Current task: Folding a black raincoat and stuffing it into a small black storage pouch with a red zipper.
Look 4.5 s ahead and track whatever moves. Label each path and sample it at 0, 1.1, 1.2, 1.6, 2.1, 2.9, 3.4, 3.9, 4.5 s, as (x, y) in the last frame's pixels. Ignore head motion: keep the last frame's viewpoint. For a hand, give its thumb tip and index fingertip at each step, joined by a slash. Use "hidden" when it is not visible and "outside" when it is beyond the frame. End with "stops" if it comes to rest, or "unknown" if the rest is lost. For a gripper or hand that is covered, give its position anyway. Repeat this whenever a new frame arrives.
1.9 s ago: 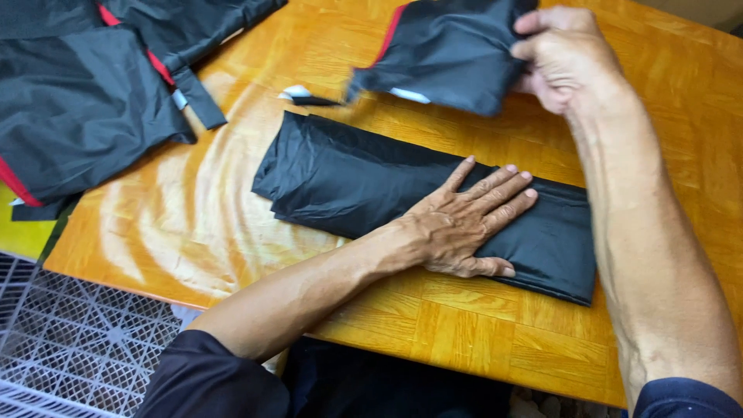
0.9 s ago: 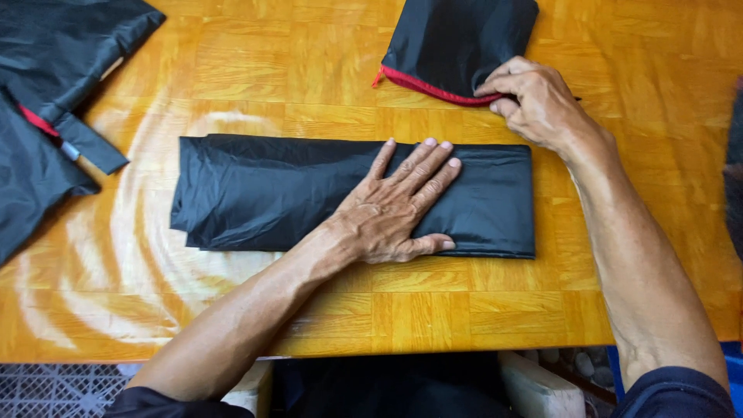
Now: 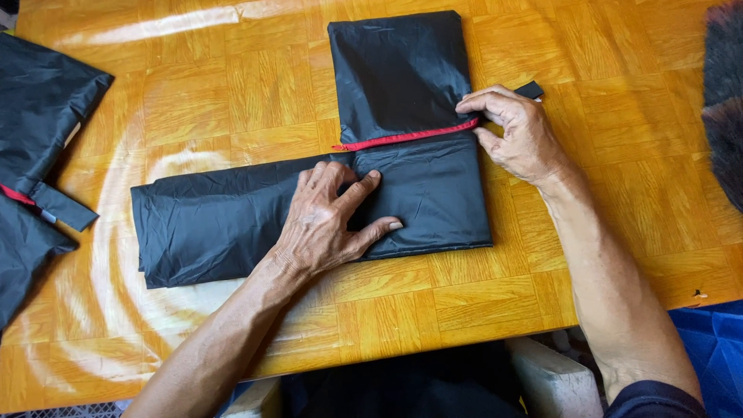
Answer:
left hand: (396, 226)/(379, 179) (391, 223)/(374, 175) (392, 223)/(373, 175) (389, 225)/(372, 181) (389, 227)/(373, 182) (383, 230)/(373, 183) (380, 231)/(389, 167) (384, 231)/(386, 164) (386, 237)/(375, 164)
right hand: (477, 130)/(458, 113) (481, 136)/(473, 122) (460, 167)/(466, 142) (429, 188)/(453, 149) (426, 189)/(446, 148) (380, 200)/(408, 147) (382, 202)/(403, 147) (382, 202)/(396, 150) (372, 211)/(393, 153)

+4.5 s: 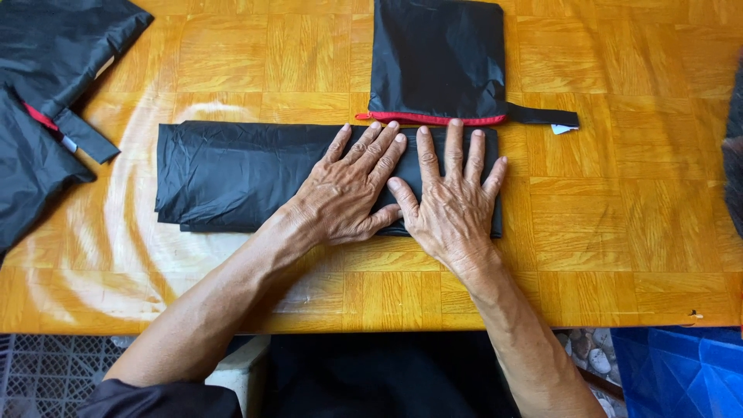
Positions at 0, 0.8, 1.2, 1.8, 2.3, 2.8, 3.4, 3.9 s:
folded black raincoat: (330, 179) (329, 177) (329, 178) (334, 177) (328, 173) (328, 172) (361, 173) (380, 176)
left hand: (401, 212)/(402, 139) (401, 218)/(403, 137) (395, 236)/(399, 135) (284, 250)/(231, 228) (256, 178)/(205, 170) (255, 173)/(210, 172) (253, 201)/(245, 135) (282, 206)/(314, 163)
right hand: (392, 185)/(421, 130) (393, 190)/(411, 135) (381, 210)/(404, 139) (377, 208)/(391, 137) stops

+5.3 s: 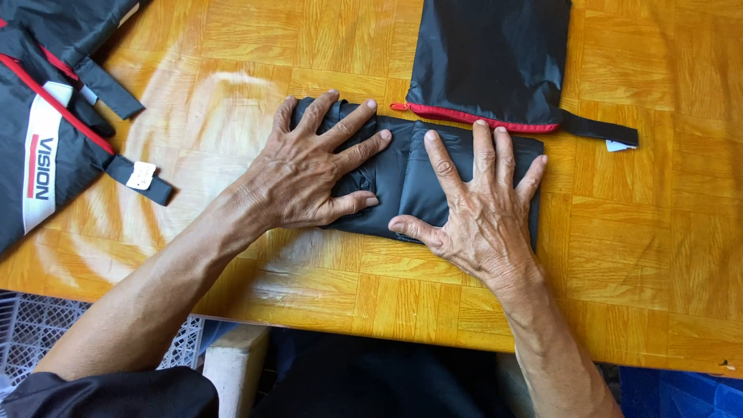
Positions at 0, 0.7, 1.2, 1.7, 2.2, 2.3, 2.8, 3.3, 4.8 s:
folded black raincoat: (412, 178) (414, 182) (415, 181) (415, 183) (415, 183) (416, 182) (418, 181) (404, 172) (336, 166)
left hand: (375, 201)/(389, 134) (374, 221)/(391, 147) (386, 227)/(432, 164) (383, 228)/(430, 165) (386, 225)/(426, 166) (386, 225)/(426, 166) (380, 224)/(419, 163) (379, 224)/(411, 162) (341, 214)/(335, 147)
right hand: (391, 228)/(427, 134) (397, 227)/(422, 139) (400, 224)/(428, 138) (396, 221)/(429, 140) (398, 220)/(425, 140) (398, 220)/(426, 141) (541, 192)/(560, 170) (382, 232)/(416, 198) (322, 147)/(344, 139)

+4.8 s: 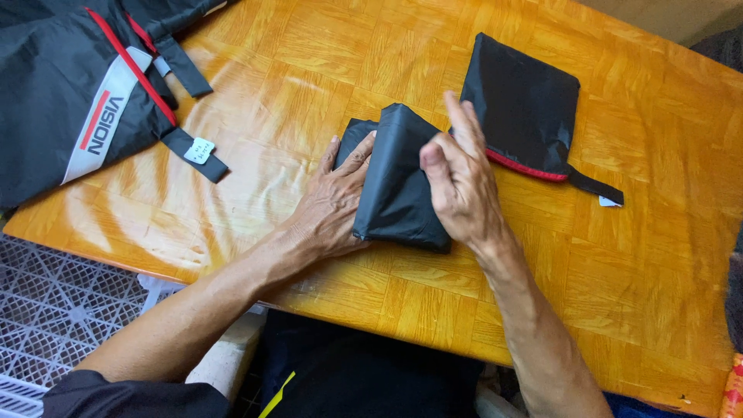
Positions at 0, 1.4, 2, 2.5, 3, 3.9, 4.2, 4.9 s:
folded black raincoat: (401, 176) (382, 180) (388, 178) (406, 184) (486, 180) (508, 182) (509, 181) (511, 168)
left hand: (387, 221)/(394, 162) (403, 272)/(375, 233) (366, 170)/(309, 129) (388, 193)/(375, 163) (434, 202)/(436, 149) (468, 192)/(442, 175) (465, 191)/(449, 176) (461, 185)/(453, 161)
right hand: (413, 155)/(415, 155) (355, 125)/(364, 107) (350, 130)/(370, 105) (377, 142)/(422, 73) (508, 198)/(533, 145) (430, 191)/(488, 154) (427, 179)/(470, 166) (425, 142)/(450, 163)

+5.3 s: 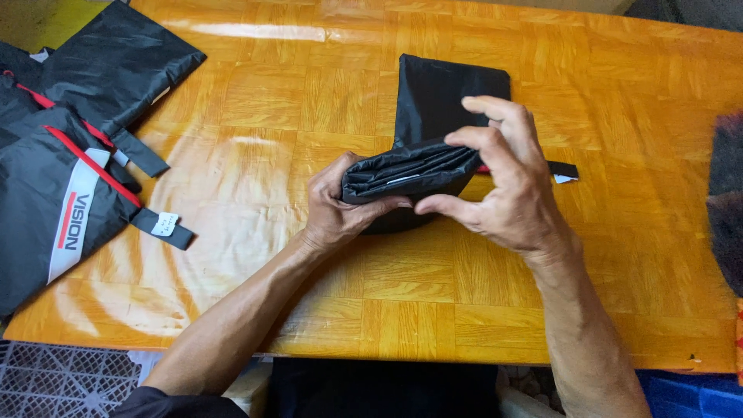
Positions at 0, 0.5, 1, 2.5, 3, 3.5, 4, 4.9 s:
folded black raincoat: (409, 182) (416, 176) (423, 196) (403, 178) (398, 177) (401, 160) (414, 177) (398, 172)
left hand: (399, 208)/(376, 177) (410, 200)/(377, 174) (404, 203)/(373, 159) (359, 137)/(359, 130) (358, 135)/(361, 114) (363, 149)/(360, 115) (378, 168)/(380, 127) (337, 142)/(342, 130)
right hand: (414, 212)/(448, 143) (433, 190)/(487, 156) (437, 180)/(481, 152) (371, 186)/(380, 143) (347, 205)/(367, 147) (416, 164)/(459, 104) (433, 163)/(455, 115) (414, 183)/(389, 164)

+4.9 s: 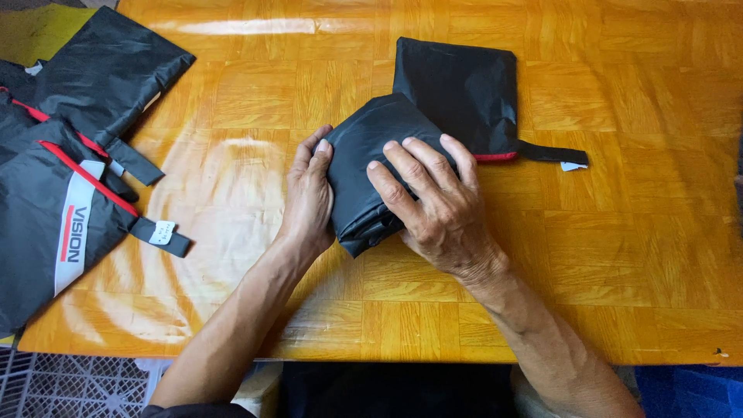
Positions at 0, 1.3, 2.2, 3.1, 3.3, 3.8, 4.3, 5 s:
folded black raincoat: (387, 172) (398, 201) (391, 210) (397, 198) (398, 197) (411, 204) (427, 212) (403, 184)
left hand: (323, 143)/(330, 128) (385, 208)/(351, 204) (392, 205)/(357, 202) (382, 192)/(346, 196) (384, 189)/(335, 201) (392, 211)/(351, 207) (409, 226)/(357, 166) (382, 164)/(351, 105)
right hand: (400, 186)/(373, 167) (361, 205)/(402, 169) (351, 180)/(369, 158) (337, 186)/(370, 155) (339, 176)/(378, 157) (359, 143)/(386, 159) (392, 130)/(398, 135) (452, 88)/(441, 121)

